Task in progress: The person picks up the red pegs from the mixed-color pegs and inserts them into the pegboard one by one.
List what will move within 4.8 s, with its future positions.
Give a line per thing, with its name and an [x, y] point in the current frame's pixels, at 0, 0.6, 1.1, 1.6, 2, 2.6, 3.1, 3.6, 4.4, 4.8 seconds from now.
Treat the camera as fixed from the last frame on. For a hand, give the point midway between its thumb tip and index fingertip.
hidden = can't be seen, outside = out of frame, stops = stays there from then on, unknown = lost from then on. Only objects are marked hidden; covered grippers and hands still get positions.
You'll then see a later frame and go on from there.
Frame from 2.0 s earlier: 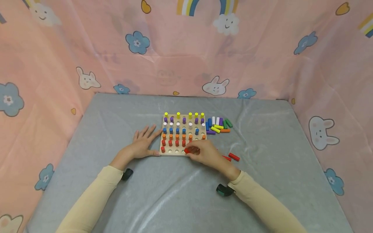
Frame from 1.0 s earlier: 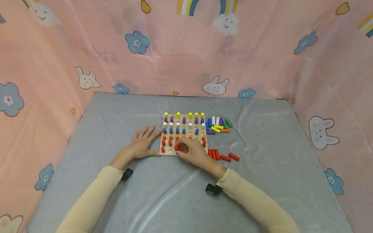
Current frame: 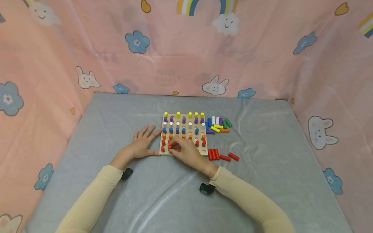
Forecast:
right hand: [174, 148] [174, 148] [174, 148] [174, 148] [175, 148] [185, 147] [199, 146] [213, 146] [231, 149] [236, 153]

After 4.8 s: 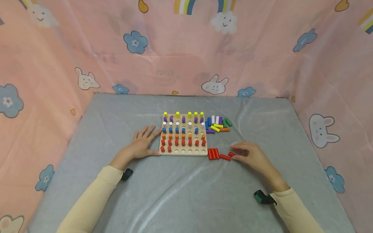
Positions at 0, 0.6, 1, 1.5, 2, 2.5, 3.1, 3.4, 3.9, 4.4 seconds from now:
red wooden peg: [233, 155] [233, 155] [233, 155] [233, 152] [223, 150] [210, 149] [198, 149] [195, 148] [189, 147] [183, 147]
right hand: [236, 152] [235, 155] [235, 155] [235, 153] [225, 151] [213, 150] [202, 150] [198, 150] [193, 149] [187, 148]

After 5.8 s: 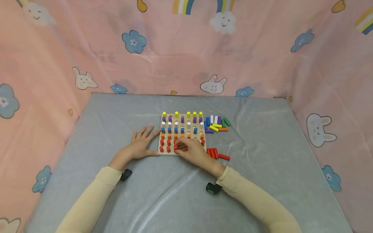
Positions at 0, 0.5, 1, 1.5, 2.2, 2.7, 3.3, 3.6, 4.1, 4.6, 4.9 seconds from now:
right hand: [180, 149] [179, 148] [179, 149] [182, 147] [195, 143] [210, 141] [221, 147] [223, 151] [225, 155] stops

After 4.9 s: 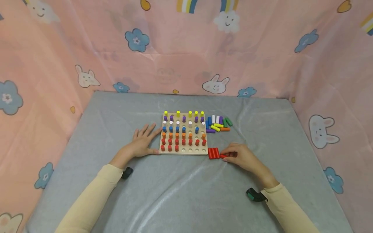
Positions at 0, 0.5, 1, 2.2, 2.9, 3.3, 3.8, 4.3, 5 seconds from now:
red wooden peg: [224, 156] [224, 156] [225, 154] [211, 149] [203, 148] [199, 147] [194, 147] [190, 146] [187, 146]
right hand: [226, 157] [226, 157] [226, 154] [214, 151] [206, 149] [203, 149] [198, 149] [194, 148] [190, 148]

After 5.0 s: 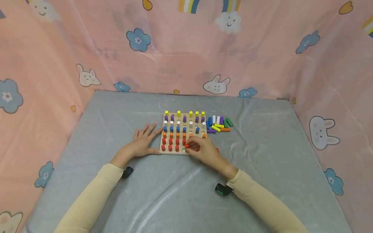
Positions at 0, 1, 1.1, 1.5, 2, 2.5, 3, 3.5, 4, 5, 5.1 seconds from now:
right hand: [191, 148] [189, 148] [189, 148] [188, 149] [189, 148] [199, 143] [214, 140] [222, 145] [222, 151] stops

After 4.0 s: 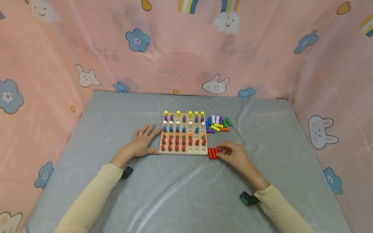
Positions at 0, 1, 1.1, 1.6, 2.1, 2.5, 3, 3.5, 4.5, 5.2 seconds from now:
red wooden peg: [217, 153] [218, 151] [218, 151] [219, 147] [216, 145] [213, 145] [208, 146] [202, 146] [195, 145] [192, 145]
right hand: [222, 151] [223, 150] [222, 150] [222, 146] [220, 145] [216, 146] [210, 147] [204, 147] [199, 146] [196, 146]

